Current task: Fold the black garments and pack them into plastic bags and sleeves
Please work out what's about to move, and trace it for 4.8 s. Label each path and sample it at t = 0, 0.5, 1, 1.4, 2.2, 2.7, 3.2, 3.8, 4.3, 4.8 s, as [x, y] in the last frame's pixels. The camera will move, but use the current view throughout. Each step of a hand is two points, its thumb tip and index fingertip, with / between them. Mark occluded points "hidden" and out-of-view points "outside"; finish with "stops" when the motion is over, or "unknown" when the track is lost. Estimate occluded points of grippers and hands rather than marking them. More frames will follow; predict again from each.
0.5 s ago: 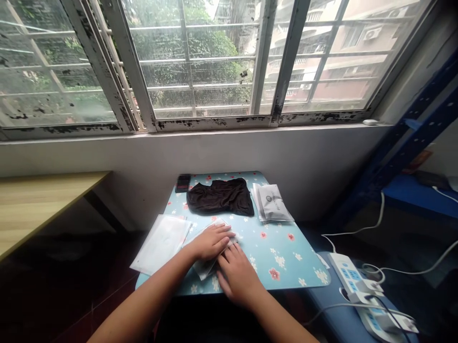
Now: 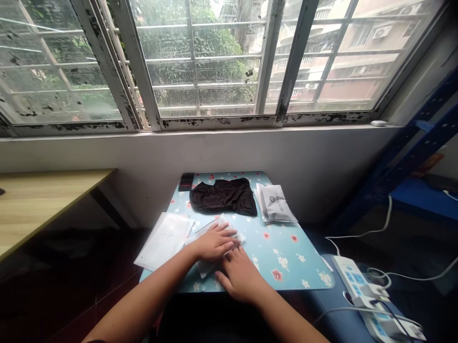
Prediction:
folded black garment: hidden [217, 242] [216, 247] [223, 253] [262, 260] hidden hidden hidden hidden hidden
frosted plastic bag with logo: [216, 244] [215, 242] [215, 247] [223, 252] [264, 260] [293, 247] [293, 255] stops
black balaclava-like garment: [223, 197] [223, 197] [223, 197] [223, 197] [223, 197] [223, 197] [223, 197] [221, 195] [222, 208] [226, 243]
left hand: [233, 245]/[241, 243] [194, 269]/[202, 266] [202, 276]/[208, 281] [194, 271]/[200, 276] [227, 274]/[232, 257] [172, 244]/[173, 234] [184, 219]/[184, 211] [193, 204]/[197, 205] [186, 217]/[191, 219] [185, 219]/[187, 218]
right hand: [216, 277]/[214, 254] [230, 271]/[226, 271] [223, 267]/[219, 267] [258, 257]/[253, 257] [255, 272]/[255, 253] [284, 254]/[286, 244] [255, 216]/[256, 218] [252, 206]/[250, 206] [262, 230]/[257, 233] [253, 213]/[249, 209]

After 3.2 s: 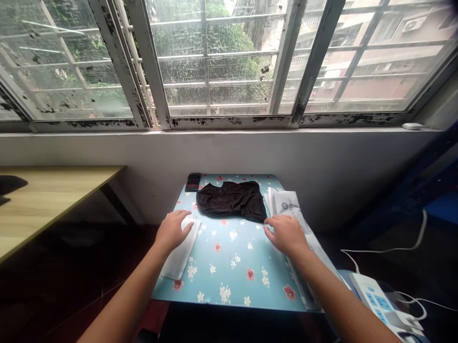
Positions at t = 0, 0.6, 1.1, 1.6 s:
black balaclava-like garment: [231, 201] [230, 199] [231, 215] [234, 253]
left hand: [190, 222]/[190, 214] [200, 207]/[204, 207] [193, 222]/[198, 223] [192, 223]/[193, 221]
right hand: [267, 225]/[267, 227] [263, 213]/[260, 213] [275, 242]/[269, 244] [265, 221]/[260, 217]

